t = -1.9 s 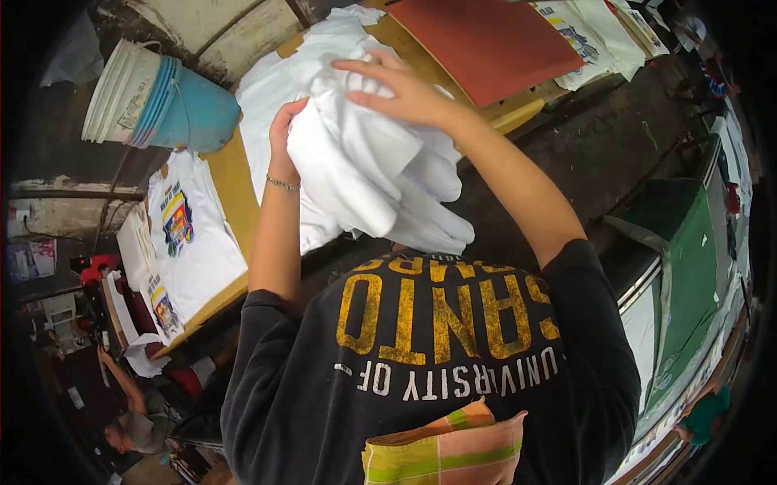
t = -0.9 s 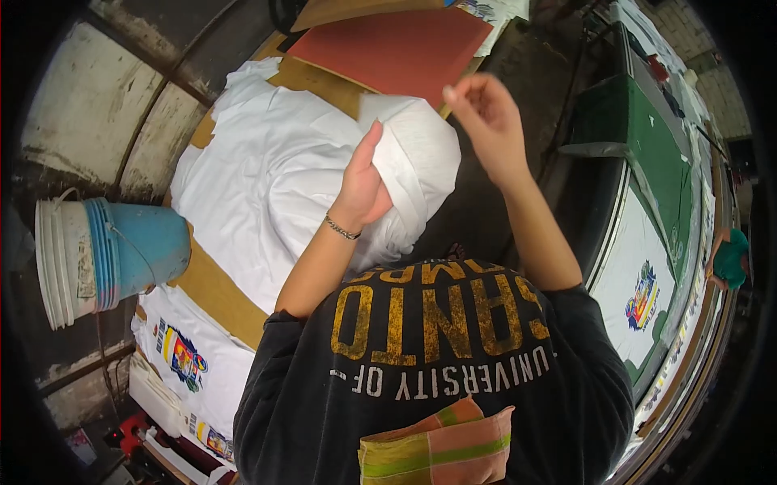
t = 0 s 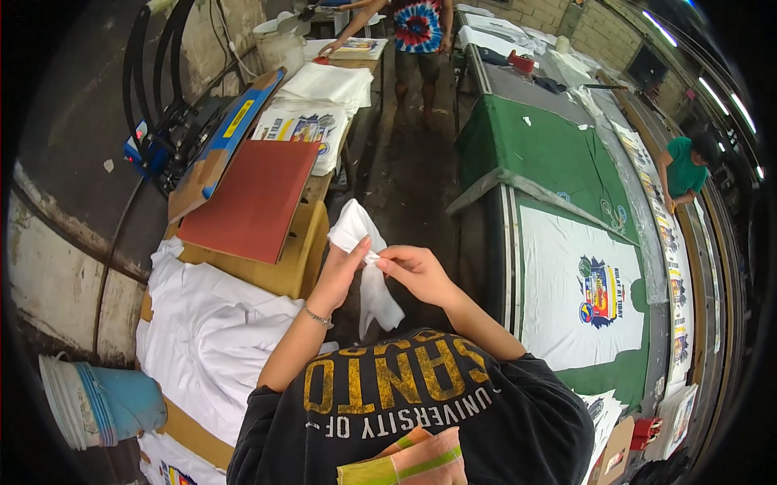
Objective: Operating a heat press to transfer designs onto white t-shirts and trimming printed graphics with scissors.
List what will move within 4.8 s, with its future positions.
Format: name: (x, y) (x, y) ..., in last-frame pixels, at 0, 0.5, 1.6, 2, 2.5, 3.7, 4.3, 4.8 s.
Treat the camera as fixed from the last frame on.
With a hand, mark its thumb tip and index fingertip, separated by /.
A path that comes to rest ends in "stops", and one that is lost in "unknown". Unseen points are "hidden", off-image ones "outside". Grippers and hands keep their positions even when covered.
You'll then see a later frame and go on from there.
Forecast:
white t-shirt: (364, 261) (408, 253) (389, 161) (405, 108) (358, 141) (350, 157) (374, 152) (361, 152)
left hand: (364, 239)/(361, 226) (401, 241)/(414, 215) (301, 201)/(306, 202) (318, 200)/(319, 200) (382, 200)/(368, 206) (301, 228)/(290, 225) (376, 229)/(378, 230) (288, 252)/(287, 250)
right hand: (380, 266)/(376, 266) (446, 252)/(430, 237) (467, 117)/(459, 119) (394, 67)/(388, 69) (341, 91)/(332, 99) (359, 72)/(349, 74) (372, 95)/(360, 97) (361, 86)/(357, 90)

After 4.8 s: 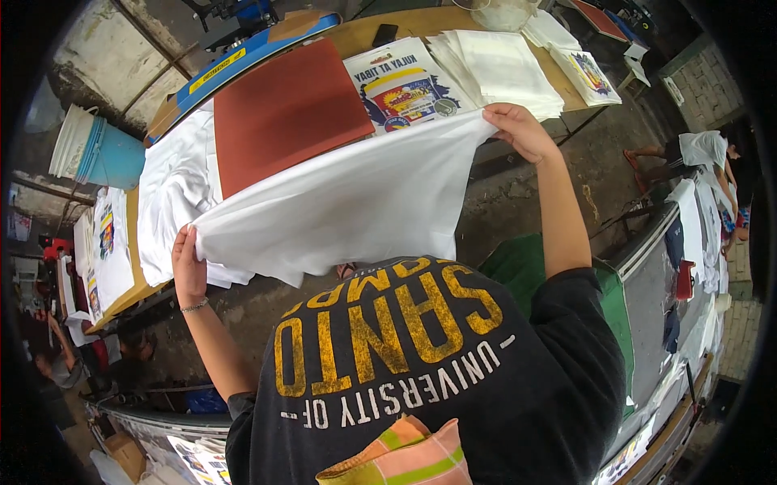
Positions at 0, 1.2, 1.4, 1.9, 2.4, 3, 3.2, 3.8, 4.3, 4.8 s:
white t-shirt: (352, 206) (262, 92) (266, 72) (291, 183) (273, 170) (302, 170) (303, 161) (295, 143) (292, 150) (299, 161)
left hand: (191, 231)/(195, 226) (63, 193)/(61, 181) (44, 183)/(43, 170) (136, 290)/(129, 282) (153, 208)/(155, 198) (219, 189)/(222, 188) (232, 216)/(228, 216) (197, 113)/(203, 119) (201, 122)/(209, 122) (198, 137)/(210, 134)
right hand: (484, 118)/(480, 117) outside outside (546, 83)/(541, 72) (427, 62)/(426, 47) (386, 105)/(392, 103) (386, 138)/(391, 141) (352, 31)/(347, 30) (364, 54)/(356, 55) (363, 65)/(356, 70)

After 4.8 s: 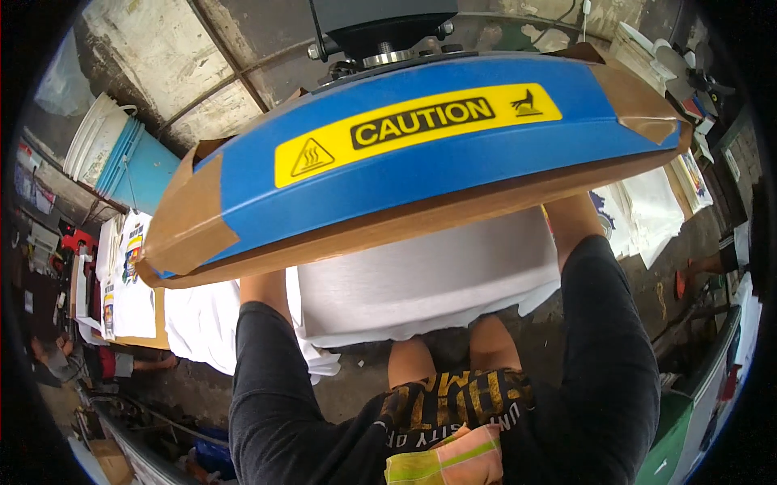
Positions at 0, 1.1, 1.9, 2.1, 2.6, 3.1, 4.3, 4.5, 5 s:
white t-shirt: (419, 273) (408, 243) (408, 243) (408, 243) (408, 243) (408, 243) (428, 296) (431, 296) (441, 298)
printed transfer sheet: (548, 171) (548, 171) (606, 206) (573, 198) (422, 223) (413, 216) (421, 226) stops
left hand: (264, 198)/(282, 196) (356, 382)/(362, 384) (401, 398)/(401, 397) (389, 391)/(390, 388) (323, 312)/(327, 300) (354, 268)/(336, 244) (298, 239)/(311, 244) (287, 261)/(296, 256) (268, 261)/(267, 244)
right hand: (523, 150)/(507, 152) (611, 230)/(617, 231) (634, 180)/(627, 174) (536, 199)/(524, 187) (359, 253)/(357, 233) (497, 226)/(495, 198) (536, 179)/(526, 182) (527, 191)/(516, 185) (565, 192)/(551, 166)

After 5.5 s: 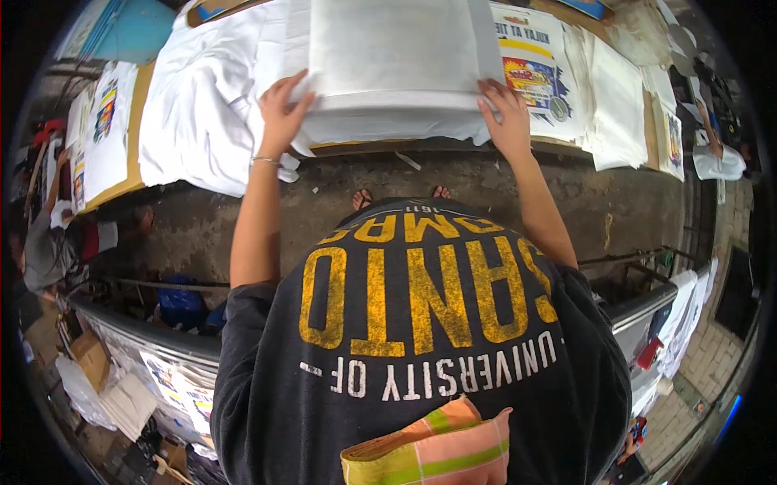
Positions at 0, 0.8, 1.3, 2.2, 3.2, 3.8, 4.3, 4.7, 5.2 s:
blue heat press platen with black lever: outside outside outside (423, 31) (412, 39) (408, 38) (417, 37) (414, 43) (415, 24)
left hand: (314, 92)/(310, 71) (217, 30)/(189, 17) unknown
right hand: (487, 103)/(488, 87) (640, 66)/(655, 59) unknown

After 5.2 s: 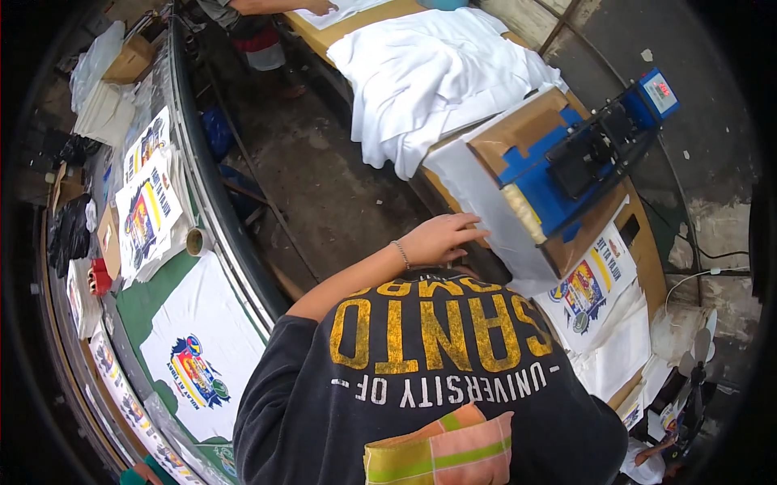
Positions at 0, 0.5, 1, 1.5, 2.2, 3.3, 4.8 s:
bundle of white t-shirts: (419, 97) (419, 97) (412, 100) (416, 90) (375, 117) (336, 207) (296, 168)
left hand: (466, 253)/(491, 233) (368, 145)/(369, 127) (346, 82)/(351, 76) (409, 58)/(424, 52) (382, 85)/(393, 92) (335, 111)/(343, 123) (465, 30)/(474, 34)
right hand: (497, 286)/(497, 291) (426, 72)/(432, 66) (449, 63)/(449, 58) (424, 73)/(429, 79) (373, 95)/(384, 98) (296, 250)/(324, 235) (255, 168)/(281, 162)

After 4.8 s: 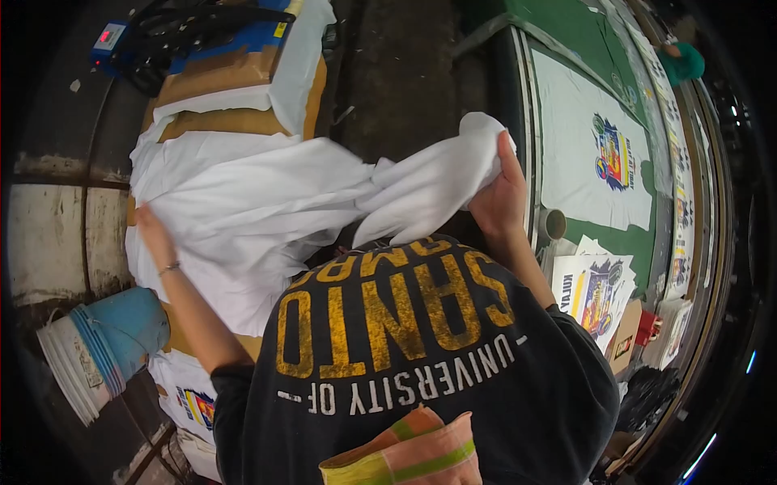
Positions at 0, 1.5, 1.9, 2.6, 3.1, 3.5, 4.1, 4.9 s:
bundle of white t-shirts: (443, 176) (502, 144) (390, 171) (475, 162) (423, 165) (487, 113) (505, 142) (492, 161)
white t-shirt: hidden (277, 218) (219, 217) hidden hidden hidden hidden hidden
white t-shirt: hidden hidden hidden hidden hidden (381, 169) (272, 201) hidden
left hand: (153, 212)/(151, 208) (209, 201)/(203, 192) (386, 147)/(380, 154) (202, 167)/(199, 162) (355, 132)/(364, 139) (361, 207)/(360, 191) (216, 190)/(198, 186) (141, 198)/(143, 194)
right hand: (506, 136)/(474, 127) (533, 109)/(511, 101) (424, 123)/(411, 119) (454, 127)/(438, 137) (405, 145)/(384, 139) (558, 106)/(544, 90) (549, 109)/(531, 100) (565, 129)/(538, 117)

